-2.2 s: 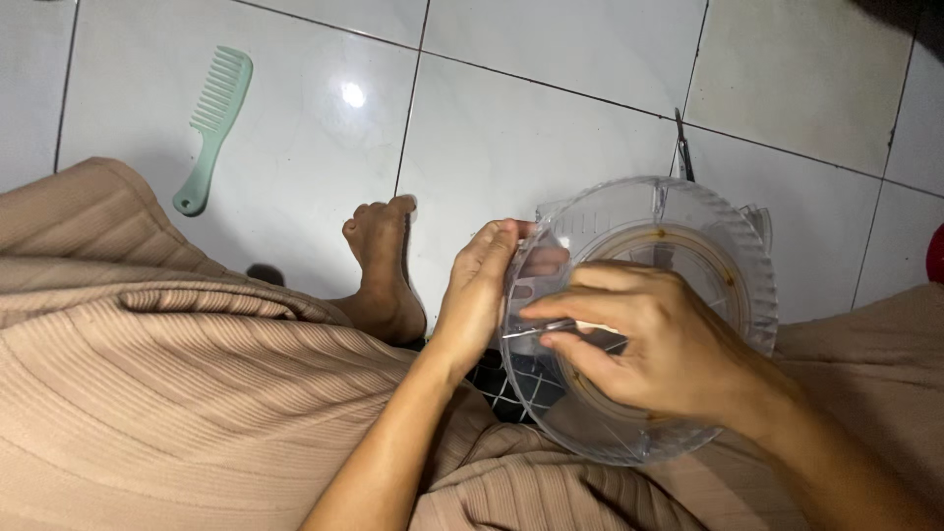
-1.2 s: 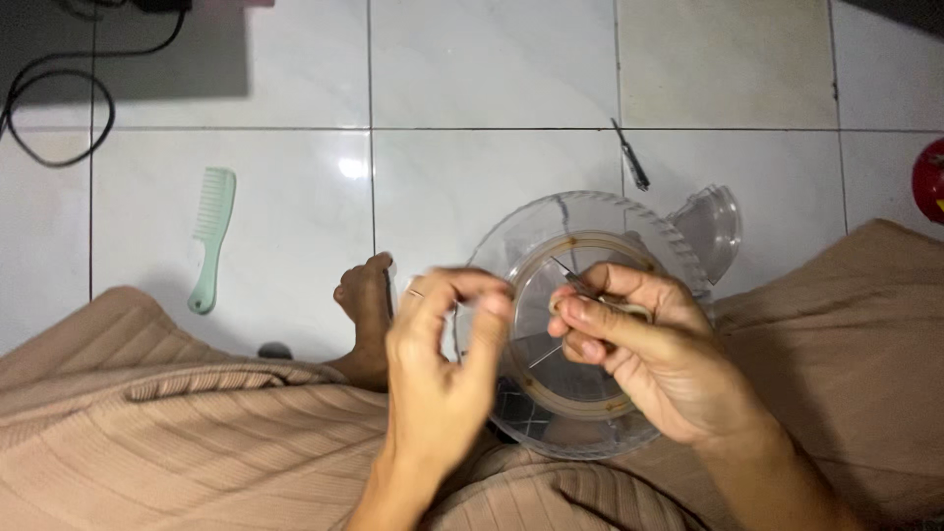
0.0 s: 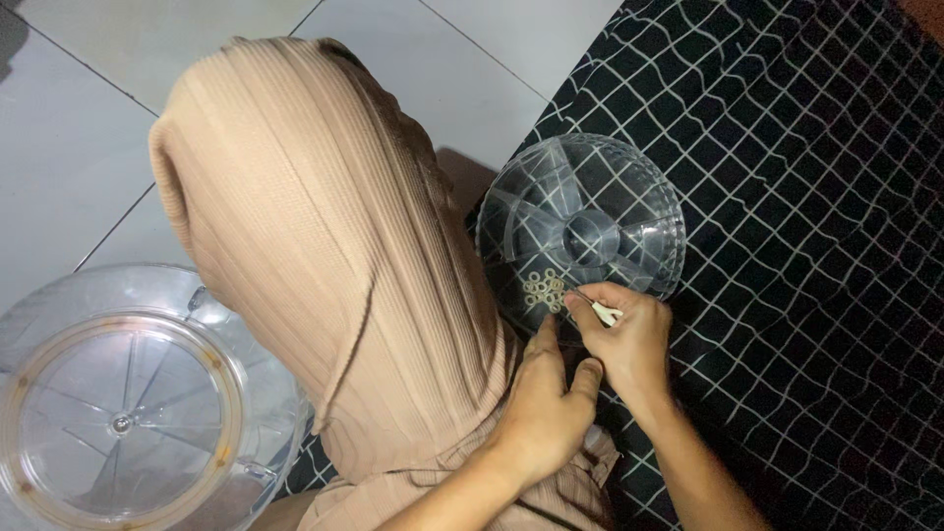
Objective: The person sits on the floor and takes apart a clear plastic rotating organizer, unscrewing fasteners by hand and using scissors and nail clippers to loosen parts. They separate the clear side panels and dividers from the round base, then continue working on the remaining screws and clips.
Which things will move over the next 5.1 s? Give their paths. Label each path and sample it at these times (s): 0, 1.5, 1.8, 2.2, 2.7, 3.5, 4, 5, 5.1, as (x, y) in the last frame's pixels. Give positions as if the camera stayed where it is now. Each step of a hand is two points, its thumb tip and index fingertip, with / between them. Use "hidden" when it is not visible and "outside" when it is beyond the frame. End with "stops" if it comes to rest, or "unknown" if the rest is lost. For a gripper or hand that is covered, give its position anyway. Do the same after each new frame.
round clear plastic turntable base: (125, 420) (218, 320) (208, 324) (213, 327) (210, 331) outside outside outside outside
small white-handled scissors: (602, 310) (272, 182) (259, 196) (251, 203) (254, 204) outside outside outside outside
clear slotted divider panel: hidden (295, 299) (291, 302) (288, 306) (285, 312) (245, 288) stops
left hand: (592, 364)/(544, 319) outside/(49, 399) outside/(31, 406) outside/(48, 394) outside/(26, 400) outside outside outside outside
right hand: (571, 296)/(579, 294) (244, 209)/(247, 187) (228, 218)/(237, 209) (214, 231)/(228, 215) (226, 226)/(226, 214) outside outside outside outside

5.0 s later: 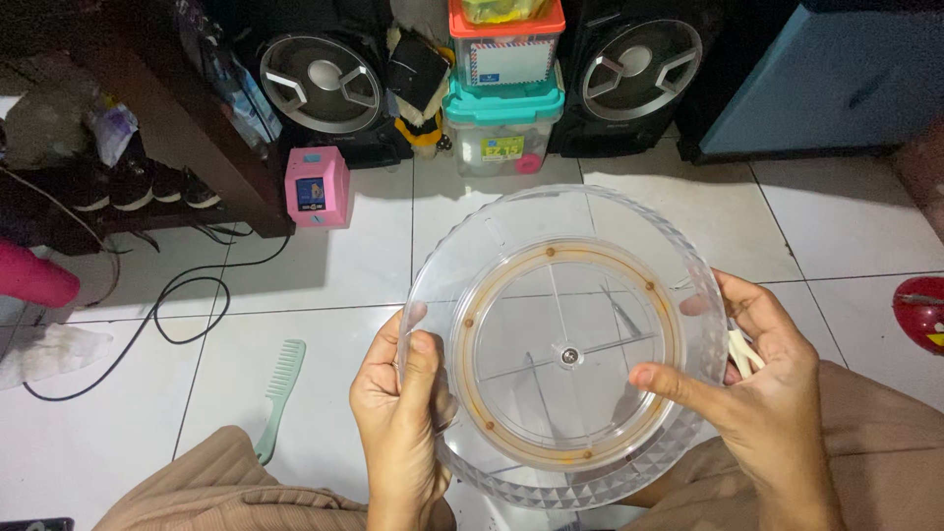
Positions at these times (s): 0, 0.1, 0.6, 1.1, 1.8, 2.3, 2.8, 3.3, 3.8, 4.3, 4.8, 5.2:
round clear plastic turntable base: (566, 351) (566, 347) (556, 278) (534, 191) (523, 254) (522, 273) (522, 274) (523, 284) stops
small white-handled scissors: (737, 342) (734, 339) (732, 271) (661, 200) (596, 252) (585, 275) (586, 279) (616, 277) (684, 351) (654, 459) (620, 340) (614, 317)
clear slotted divider panel: (543, 420) (543, 420) (543, 420) (543, 420) (543, 420) (543, 420) (543, 420) (543, 420) (543, 420) (554, 457) (550, 468) (537, 452)
left hand: (420, 335)/(426, 309) (419, 335)/(423, 309) (531, 383)/(546, 338) (503, 269)/(526, 209) (480, 275)/(463, 254) (484, 287)/(468, 266) (487, 290)/(470, 265) (482, 322)/(471, 306) (504, 403)/(515, 366) (526, 392)/(543, 360) (519, 382)/(529, 371) (484, 382)/(516, 346)
right hand: (639, 364)/(688, 281) (640, 356)/(687, 275) (757, 215)/(695, 235) (642, 191)/(630, 188) (574, 246)/(574, 244) (564, 265)/(565, 264) (561, 270)/(566, 262) (608, 256)/(605, 261) (661, 357)/(660, 355) (615, 462)/(607, 439) (615, 321)/(600, 336) (595, 320)/(604, 303)

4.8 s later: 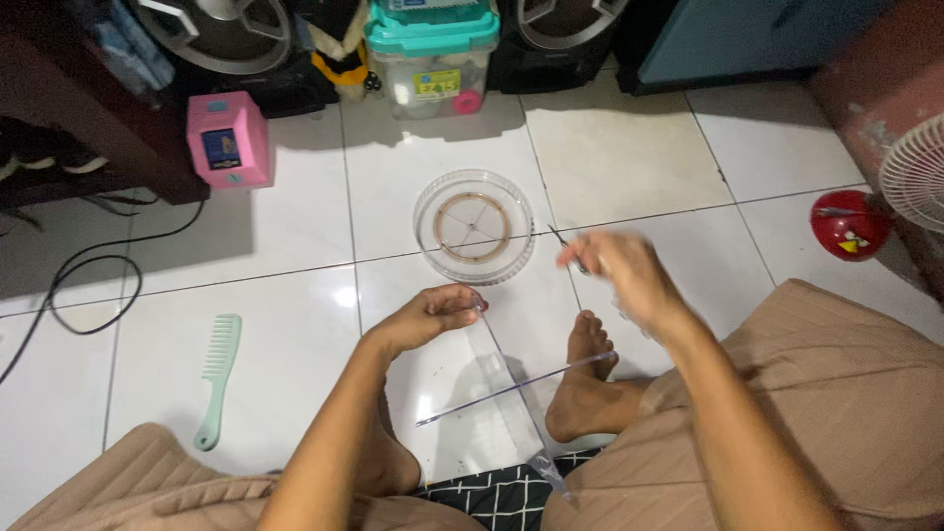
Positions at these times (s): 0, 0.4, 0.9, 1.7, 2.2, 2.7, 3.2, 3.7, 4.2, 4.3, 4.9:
small white-handled scissors: (578, 258) (567, 252) (549, 285) (554, 277) stops
clear slotted divider panel: (516, 398) (503, 384) (503, 384) (508, 389) (511, 380) (506, 365) (471, 344) (353, 269) (433, 243) stops
clear slotted divider panel: (509, 401) (509, 401) (509, 401) (509, 401) (497, 395) (500, 344) (580, 177) (691, 46) (510, 141) (490, 155) (461, 189)
left hand: (479, 318)/(488, 306) (443, 322)/(473, 283) (464, 279)/(480, 256) (451, 325)/(487, 299) (484, 315)/(500, 303) (468, 285)/(477, 278) (399, 249)/(409, 241) (306, 215)/(319, 211) (308, 209)/(313, 193) (313, 208)/(320, 193) (312, 210)/(328, 192)
right hand: (572, 240)/(557, 257) (550, 249)/(558, 230) (535, 261)/(544, 254) (570, 392)/(531, 358) (540, 373)/(538, 368) (576, 329)/(568, 321) (713, 161)/(703, 147) (854, 5)/(853, 16) (624, 114)/(624, 124) (598, 128)/(599, 137) (555, 158)/(556, 166)

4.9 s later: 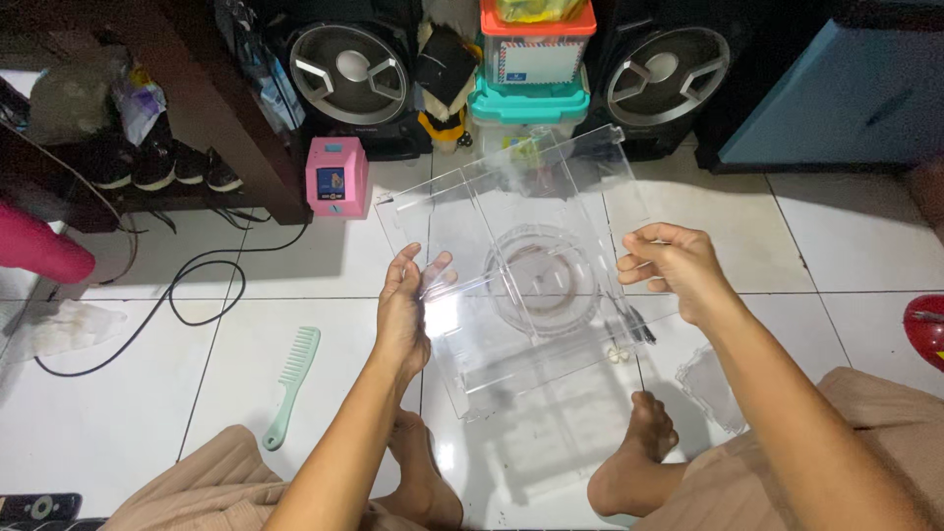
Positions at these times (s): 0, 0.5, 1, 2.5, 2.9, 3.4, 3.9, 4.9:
clear slotted divider panel: (509, 302) (452, 336) (466, 299) (537, 281) (541, 286) (538, 288) (541, 289) (539, 281)
clear slotted divider panel: (531, 251) (460, 306) (479, 299) (539, 284) stops
left hand: (408, 260)/(421, 245) (362, 281)/(378, 269) (420, 285)/(402, 259) (498, 301)/(474, 294) (505, 328)/(474, 322) (507, 347)/(474, 318) (528, 354)/(491, 318) (489, 295)/(482, 293)
right hand: (631, 241)/(630, 248) (508, 287)/(509, 283) (506, 274)/(506, 268) (588, 287)/(627, 269) (552, 359)/(587, 317) (536, 394)/(546, 344) (559, 379)/(587, 331) (590, 299)/(608, 298)

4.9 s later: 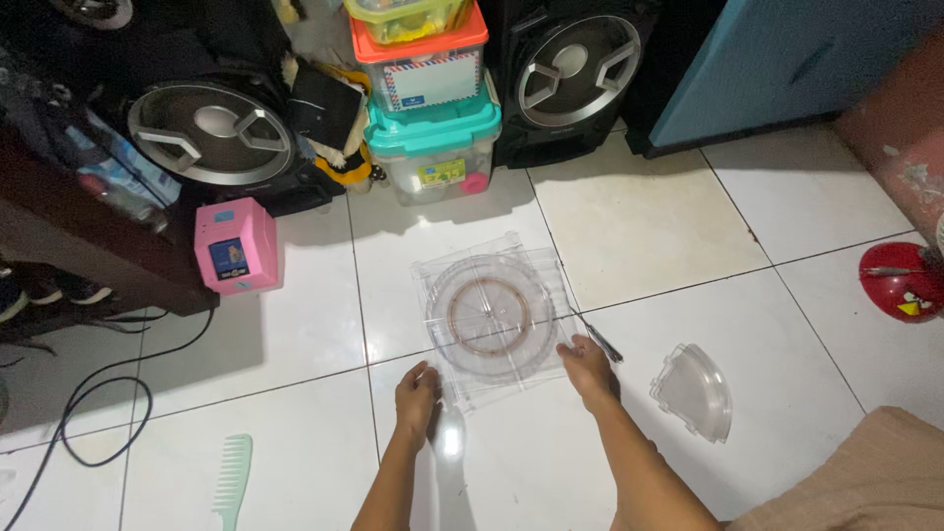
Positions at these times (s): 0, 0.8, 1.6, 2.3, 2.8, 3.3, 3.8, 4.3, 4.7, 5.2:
clear slotted divider panel: (491, 324) (489, 323) (453, 297) (388, 336) (366, 358) (374, 375) (427, 368) (434, 363) (443, 371) (447, 373)
clear slotted divider panel: (497, 317) (495, 316) (467, 279) (470, 262) (533, 263) (646, 142) (647, 97) (689, 65) (697, 58) (652, 123)
left hand: (436, 357)/(430, 351) (436, 347)/(429, 324) (375, 319)/(397, 314) (338, 383)/(351, 370) (299, 412)/(293, 384) (325, 410)/(317, 372) (372, 414)/(371, 376) (377, 416)/(373, 381) (380, 422)/(375, 389) (384, 425)/(376, 392)
right hand: (550, 335)/(570, 326) (544, 329)/(548, 326) (565, 290)/(562, 273) (595, 312)/(601, 270) (694, 294)/(686, 265) (849, 202)/(838, 170) (894, 98)/(895, 57) (917, 74)/(921, 25) (931, 19)/outside (832, 50)/outside

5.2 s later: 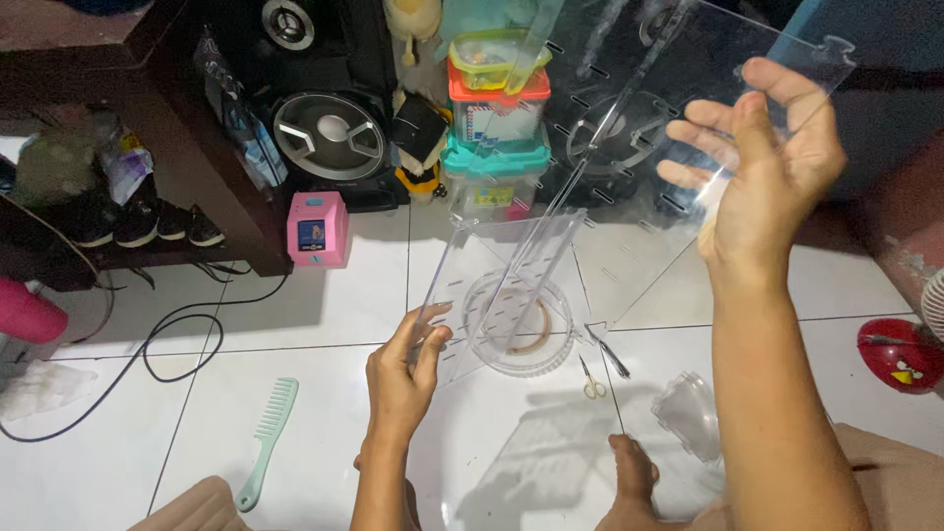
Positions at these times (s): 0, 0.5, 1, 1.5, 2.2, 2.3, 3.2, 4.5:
clear slotted divider panel: (497, 299) (489, 288) (489, 280) (476, 275) (458, 271) (459, 275) (476, 268) (474, 288)
clear slotted divider panel: (656, 133) (577, 186) (536, 237) (508, 273) (499, 263) (498, 267) (504, 289) (492, 303)
left hand: (447, 327)/(444, 305) (441, 324)/(436, 303) (441, 319)/(437, 298) (433, 313)/(429, 292) (422, 307)/(415, 288) (423, 308)/(414, 289) (420, 310)/(415, 287) (424, 321)/(420, 304)
right hand: (749, 98)/(757, 72) (658, 148)/(660, 125) (598, 184)/(595, 162) (560, 233)/(553, 210) (566, 265)/(563, 231) (572, 265)/(568, 239) (634, 229)/(625, 213) (562, 276)/(566, 261)

